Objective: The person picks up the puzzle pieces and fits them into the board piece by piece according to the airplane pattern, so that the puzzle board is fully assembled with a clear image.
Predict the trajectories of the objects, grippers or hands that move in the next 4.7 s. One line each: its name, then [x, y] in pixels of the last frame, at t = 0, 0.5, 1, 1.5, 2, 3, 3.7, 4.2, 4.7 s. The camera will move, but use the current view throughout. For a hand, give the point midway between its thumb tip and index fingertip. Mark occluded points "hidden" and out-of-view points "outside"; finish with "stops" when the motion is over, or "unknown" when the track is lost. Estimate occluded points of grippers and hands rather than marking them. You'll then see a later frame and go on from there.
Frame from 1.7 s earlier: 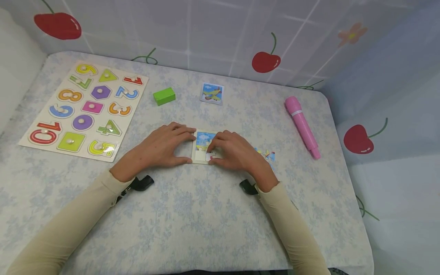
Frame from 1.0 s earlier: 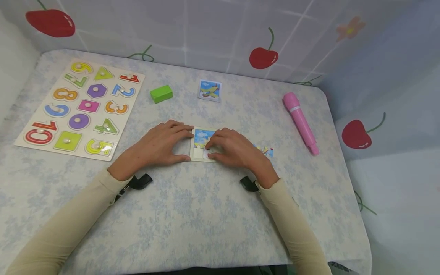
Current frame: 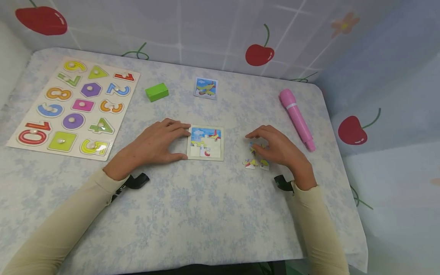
yellow airplane body puzzle piece: [254, 150] [256, 149] [255, 149] [251, 147] [242, 145] [220, 143] [209, 141] stops
right hand: [252, 143] [256, 152] [254, 152] [251, 150] [242, 148] [220, 144] [210, 143] [210, 144] unknown

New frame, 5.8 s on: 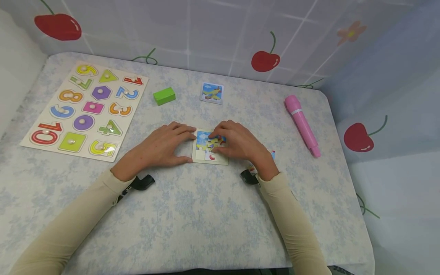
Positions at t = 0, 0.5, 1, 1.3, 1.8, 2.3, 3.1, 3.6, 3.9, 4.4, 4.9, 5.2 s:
white puzzle piece with red mark: [210, 156] [210, 156] [210, 156] [210, 156] [211, 156] [210, 155] [201, 156] stops
left hand: [196, 150] [205, 154] [208, 156] [210, 156] [209, 155] [208, 151] [198, 150] [201, 152] [203, 154] [199, 153] stops

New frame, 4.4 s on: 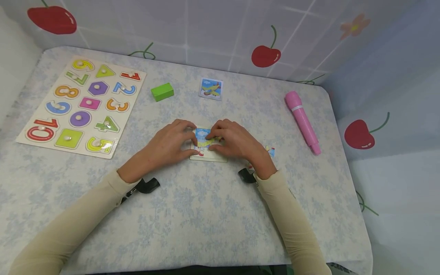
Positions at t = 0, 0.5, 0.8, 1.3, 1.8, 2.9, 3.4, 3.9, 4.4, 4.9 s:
blue and yellow puzzle piece: [271, 152] [271, 152] [271, 152] hidden hidden [271, 151] [268, 149] [264, 152] [257, 149] [235, 145]
right hand: [211, 145] [211, 146] [213, 145] [237, 139] [259, 145] [271, 153] [269, 151] [264, 152] [258, 151] [237, 147]

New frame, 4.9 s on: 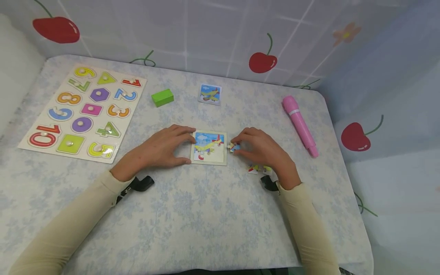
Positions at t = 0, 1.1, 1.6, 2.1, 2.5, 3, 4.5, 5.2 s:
blue and yellow puzzle piece: [234, 147] [219, 149] stops
right hand: [236, 150] [220, 150] [220, 150] [220, 151] [220, 151] [220, 151] [253, 165] [255, 170]

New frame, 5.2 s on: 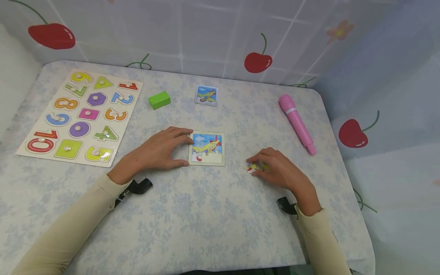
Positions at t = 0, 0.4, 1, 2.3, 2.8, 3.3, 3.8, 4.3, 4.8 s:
red, yellow and white puzzle piece: [252, 167] [247, 165] [233, 156] [209, 155] stops
right hand: [253, 169] [249, 167] [235, 160] [211, 158] [208, 160] [208, 161] [209, 159] [220, 156] [240, 156]

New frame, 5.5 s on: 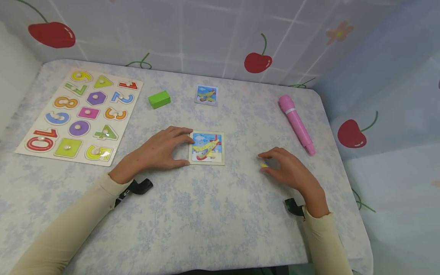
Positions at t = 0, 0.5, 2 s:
yellow and white corner puzzle piece: [264, 166] [265, 168] [232, 157]
right hand: [262, 165] [267, 171] [234, 160]

